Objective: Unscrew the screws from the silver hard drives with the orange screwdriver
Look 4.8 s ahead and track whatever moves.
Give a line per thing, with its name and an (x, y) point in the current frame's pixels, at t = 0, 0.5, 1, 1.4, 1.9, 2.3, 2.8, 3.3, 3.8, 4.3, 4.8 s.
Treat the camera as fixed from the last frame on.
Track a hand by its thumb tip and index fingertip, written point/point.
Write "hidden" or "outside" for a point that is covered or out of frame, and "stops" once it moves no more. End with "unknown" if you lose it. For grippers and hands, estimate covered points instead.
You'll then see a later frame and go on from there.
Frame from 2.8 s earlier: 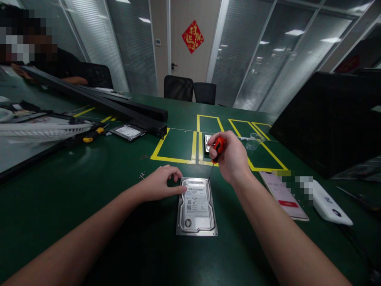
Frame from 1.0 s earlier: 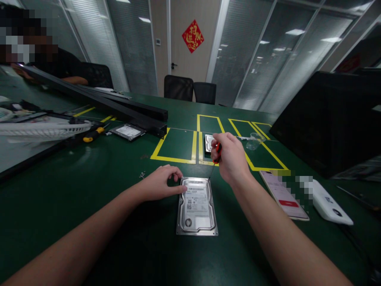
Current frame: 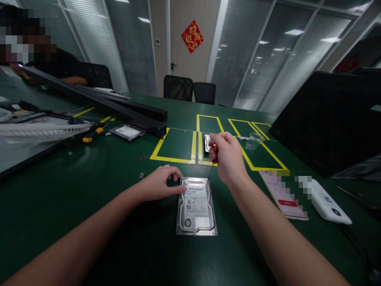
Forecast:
orange and black screwdriver: (215, 153) (213, 153) (209, 152) (251, 139) (207, 221) (206, 222) (213, 207) stops
silver hard drive with white label: (196, 205) (196, 205) (196, 205) (196, 205) (196, 204) (195, 205) (202, 194) stops
left hand: (187, 190)/(181, 181) (187, 190)/(181, 181) (187, 190)/(181, 181) (176, 171)/(171, 169) (146, 172)/(141, 174) (145, 171)/(142, 174) (185, 191)/(184, 193) (186, 191)/(187, 194) stops
right hand: (211, 134)/(217, 142) (210, 131)/(215, 143) (205, 134)/(210, 145) (215, 132)/(227, 143) (192, 246)/(188, 199) (191, 240)/(189, 200) (200, 220)/(197, 188) stops

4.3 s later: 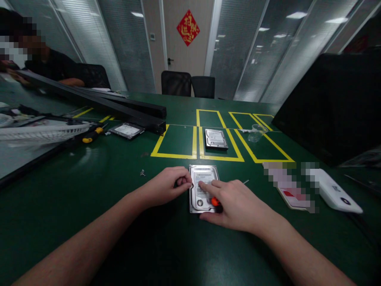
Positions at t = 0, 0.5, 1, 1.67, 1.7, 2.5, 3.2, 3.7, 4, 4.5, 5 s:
orange and black screwdriver: (216, 202) (216, 201) (242, 177) (206, 161) (206, 162) (201, 160) (197, 159) (195, 159) (200, 158) (199, 162) (201, 161)
right hand: (203, 216)/(200, 185) (204, 215)/(200, 184) (225, 176)/(217, 173) (210, 146)/(201, 162) (209, 147)/(201, 162) (207, 145)/(196, 157) (205, 146)/(188, 154) (204, 147)/(191, 153) (199, 151)/(198, 151) (204, 149)/(197, 154) (209, 148)/(197, 156)

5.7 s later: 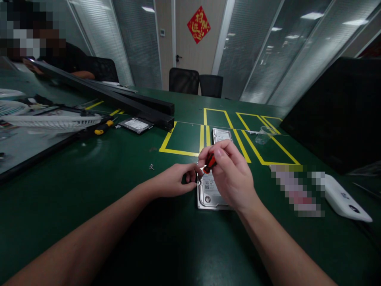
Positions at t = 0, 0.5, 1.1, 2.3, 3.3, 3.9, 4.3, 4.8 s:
orange and black screwdriver: (211, 163) (217, 158) (218, 156) (213, 164) (212, 164) (215, 162) stops
right hand: (216, 150)/(214, 156) (214, 151)/(218, 154) (228, 143)/(211, 149) (218, 149)/(217, 156) (218, 151)/(213, 156) (217, 153)/(218, 156) (224, 148)/(216, 156) (222, 149)/(217, 155)

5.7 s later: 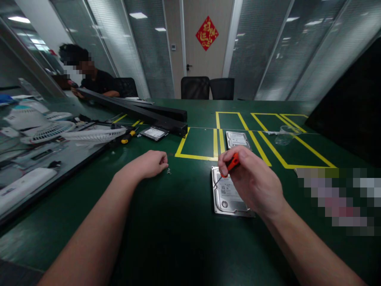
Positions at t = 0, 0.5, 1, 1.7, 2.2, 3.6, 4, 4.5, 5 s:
orange and black screwdriver: (232, 163) (231, 166) (251, 156) (253, 201) (256, 203) (263, 191) stops
left hand: (167, 167)/(165, 168) (171, 168)/(168, 171) (171, 166)/(167, 171) (230, 173)/(223, 181) (243, 179)/(238, 187) (208, 165)/(203, 171) stops
right hand: (240, 149)/(228, 159) (235, 153)/(228, 161) (255, 147)/(251, 151) (234, 193)/(232, 183) (241, 194)/(234, 185) (251, 192)/(243, 190) (250, 191)/(241, 188) (249, 191)/(243, 191) (250, 191)/(244, 191)

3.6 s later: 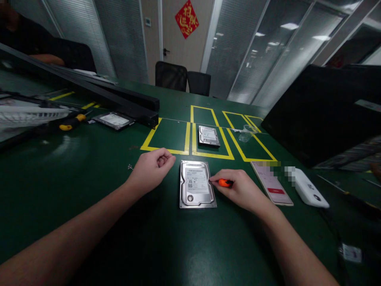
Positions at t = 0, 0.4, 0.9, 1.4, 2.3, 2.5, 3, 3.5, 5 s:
orange and black screwdriver: (225, 183) (225, 183) (224, 182) (224, 182) (224, 183) (224, 184) (224, 183) (224, 183) (238, 158)
left hand: (176, 159)/(171, 165) (175, 158)/(170, 166) (175, 159)/(170, 166) (176, 159)/(170, 166) (175, 159)/(169, 167) (175, 159)/(170, 167) (175, 160)/(170, 167) (175, 160)/(170, 167) (177, 188)/(188, 170)
right hand: (215, 184)/(208, 183) (214, 184)/(207, 181) (213, 183)/(209, 183) (214, 183)/(210, 184) (216, 186)/(210, 186) (215, 186)/(209, 185) (216, 186)/(211, 186) (216, 186)/(210, 186) (251, 144)/(239, 153)

